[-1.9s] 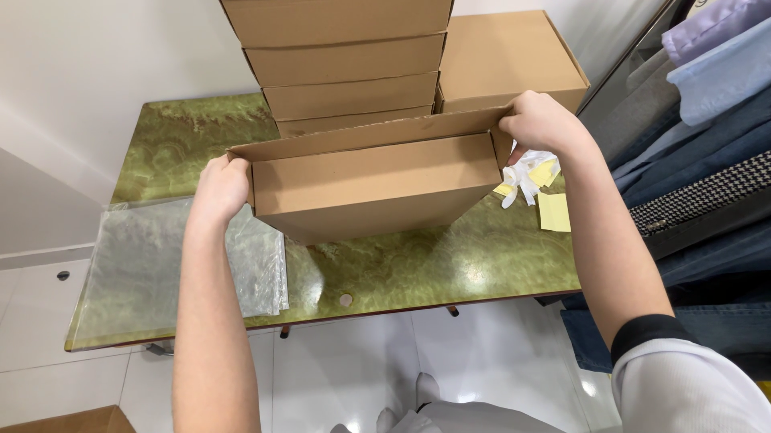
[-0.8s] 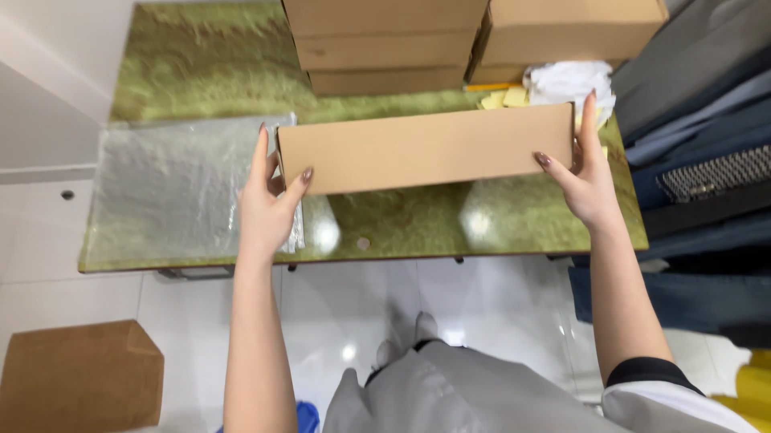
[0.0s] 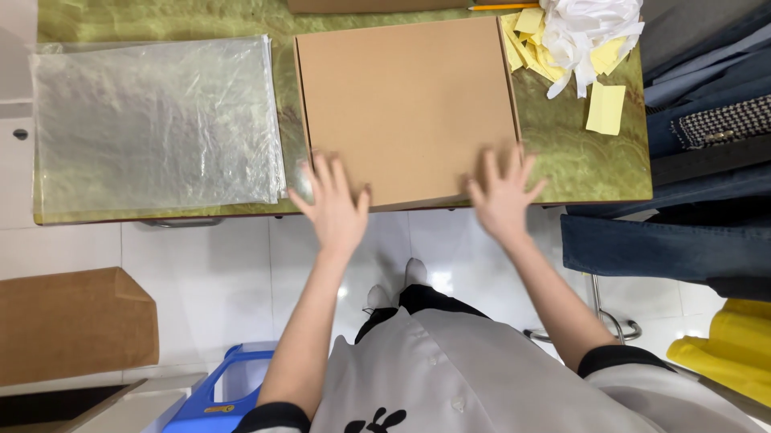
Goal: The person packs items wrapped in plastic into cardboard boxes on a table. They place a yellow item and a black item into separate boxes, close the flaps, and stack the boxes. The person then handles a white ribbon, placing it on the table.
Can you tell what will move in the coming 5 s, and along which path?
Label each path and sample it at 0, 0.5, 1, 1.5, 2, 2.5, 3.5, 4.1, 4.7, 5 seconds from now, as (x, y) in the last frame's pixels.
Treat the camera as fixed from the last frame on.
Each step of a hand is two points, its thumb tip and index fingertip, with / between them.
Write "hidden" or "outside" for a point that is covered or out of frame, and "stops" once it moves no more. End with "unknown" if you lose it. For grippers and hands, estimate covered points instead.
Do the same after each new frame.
brown cardboard box: (407, 114) (408, 110) (408, 116) (409, 142) (414, 171) (427, 163) hidden hidden hidden hidden
left hand: (367, 188)/(336, 160) (374, 128)/(349, 98) (338, 176)/(298, 162) (333, 202)/(315, 193) (324, 225)/(308, 211) (283, 218)/(277, 195) unknown
right hand: (470, 183)/(487, 152) (435, 119)/(456, 83) (482, 156)/(497, 146) (488, 183)/(498, 172) (510, 213)/(521, 193) (570, 197)/(561, 175) unknown

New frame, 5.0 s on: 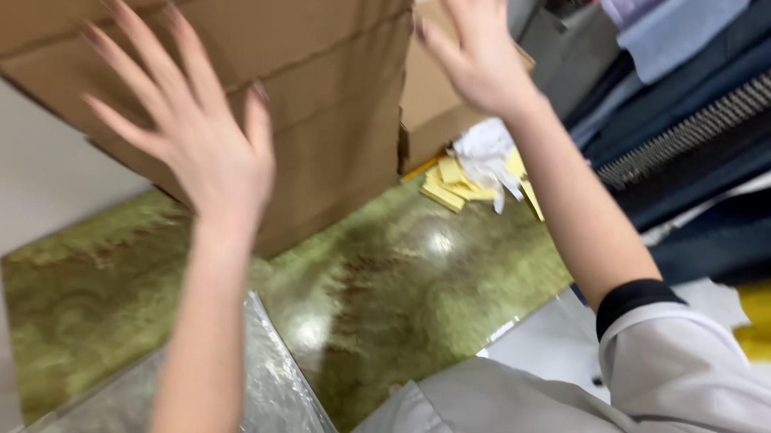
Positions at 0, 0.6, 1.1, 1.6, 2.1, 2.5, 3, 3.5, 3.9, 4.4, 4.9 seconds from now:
long white ribbon: hidden hidden (508, 152) (518, 146) (545, 134) (523, 182) (476, 192) (398, 233) (424, 272) (436, 247) (403, 220)
left hand: (260, 76)/(179, 17) (424, 267)/(401, 248) (444, 256)/(419, 243) (445, 256)/(421, 242) (488, 205)/(458, 190) (513, 186)/(506, 176) (430, 189)/(446, 193) (218, 308)/(236, 290) (440, 283)/(418, 244) (410, 270)/(413, 273) (269, 315)/(271, 332)

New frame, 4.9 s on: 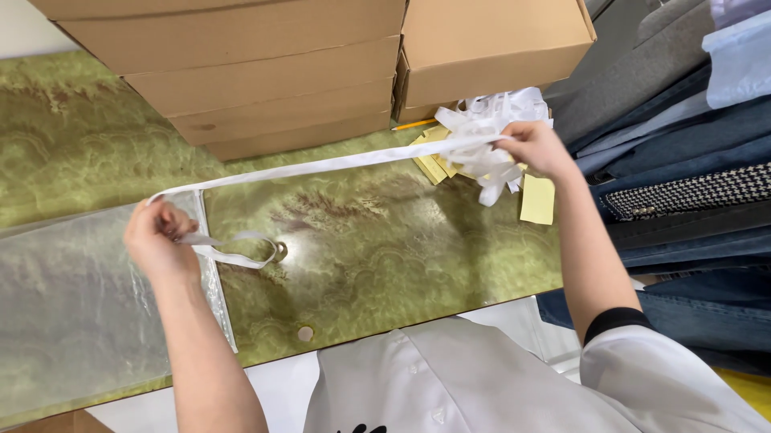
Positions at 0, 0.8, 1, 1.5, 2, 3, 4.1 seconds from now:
long white ribbon: (343, 161) (336, 191) (325, 204) (301, 238) (313, 233) stops
left hand: (167, 209)/(162, 227) (90, 249)/(83, 268) (104, 258)/(111, 258) (86, 272)/(83, 285) (151, 254)/(103, 245) (262, 256)/(245, 236) unknown
right hand: (494, 143)/(497, 151) (560, 133)/(568, 138) (530, 151)/(534, 152) (485, 185)/(490, 187) (444, 179)/(458, 165) (368, 228)/(381, 202) unknown

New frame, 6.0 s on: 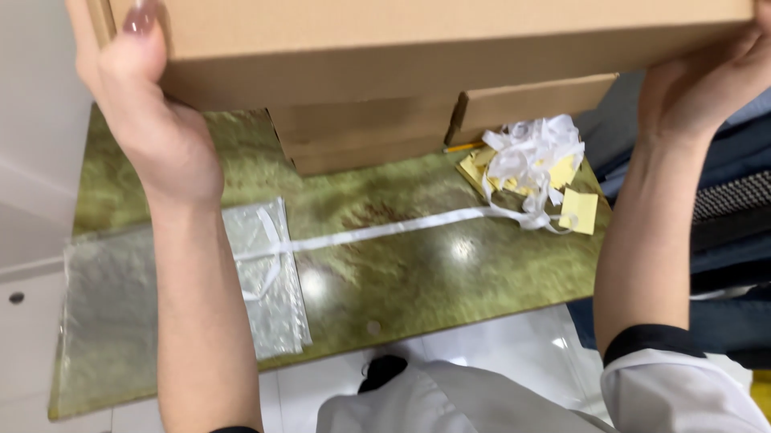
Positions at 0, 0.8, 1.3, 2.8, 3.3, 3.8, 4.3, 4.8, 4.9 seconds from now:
brown cardboard box: (422, 36) (474, 240) (419, 235) (393, 246) stops
long white ribbon: (379, 230) (379, 230) (379, 230) (257, 257) (264, 252) (266, 255) (275, 251) (282, 247) (282, 247)
left hand: (144, 22)/(154, 73) (377, 385)/(341, 334) (340, 330)/(314, 298) (257, 254)/(255, 258) (247, 240)/(249, 242) (253, 238)/(260, 243) (261, 228)/(260, 239) (254, 232)/(254, 240) (252, 231)/(252, 242)

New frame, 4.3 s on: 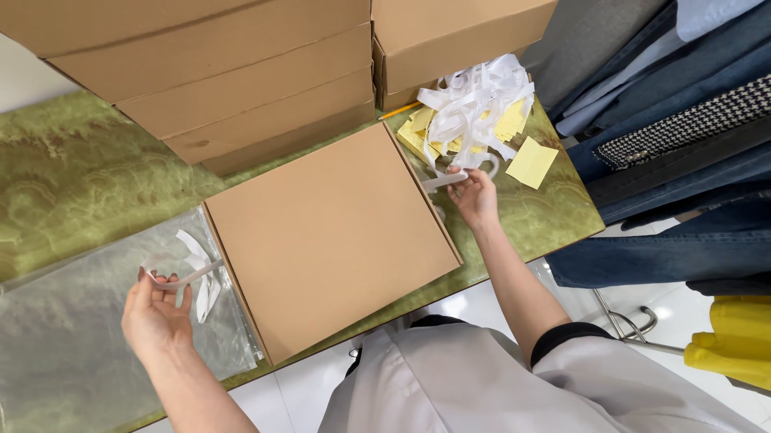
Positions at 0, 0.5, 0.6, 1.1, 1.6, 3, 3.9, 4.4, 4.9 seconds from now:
long white ribbon: (193, 275) (192, 279) (189, 281) (180, 292) (445, 186) (401, 223) (404, 229) (401, 234) (394, 230)
left hand: (147, 270)/(151, 282) (137, 277)/(139, 287) (133, 278)/(136, 290) (136, 284)/(140, 295) (324, 210)/(300, 189) (395, 227)/(387, 216) (388, 233)/(388, 230) (381, 228)/(386, 226) (385, 227)/(389, 227)
right hand: (468, 170)/(463, 168) (484, 138)/(489, 124) (486, 130)/(489, 115) (516, 90)/(510, 83) (480, 148)/(454, 129) (412, 225)/(404, 216) (412, 228)/(402, 220) (417, 228)/(409, 223) (407, 236)/(402, 229)

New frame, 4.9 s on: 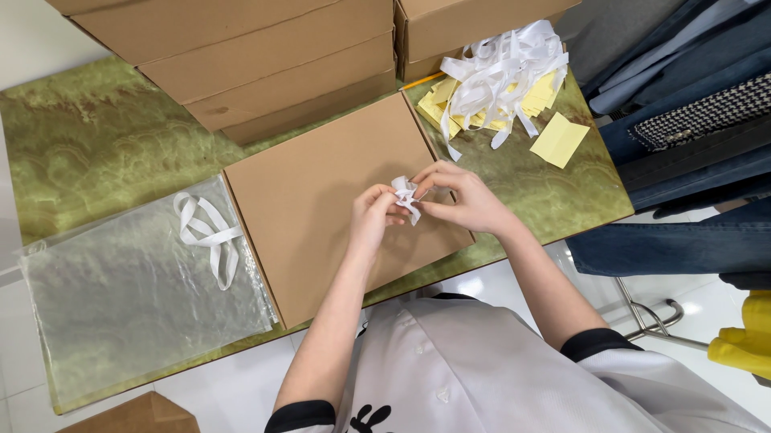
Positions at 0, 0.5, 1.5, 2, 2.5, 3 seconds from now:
long white ribbon: (406, 198) (409, 203) (406, 203) (408, 203) (408, 185) (410, 174)
left hand: (397, 197)/(402, 197) (403, 200)/(400, 199) (402, 192)/(401, 194) (391, 189)/(397, 189) (371, 193)/(368, 192) (334, 193)/(335, 212)
right hand: (419, 206)/(414, 198) (419, 210)/(421, 205) (408, 210)/(411, 205) (418, 201)/(422, 204) (485, 154)/(481, 150) (521, 110)/(525, 121)

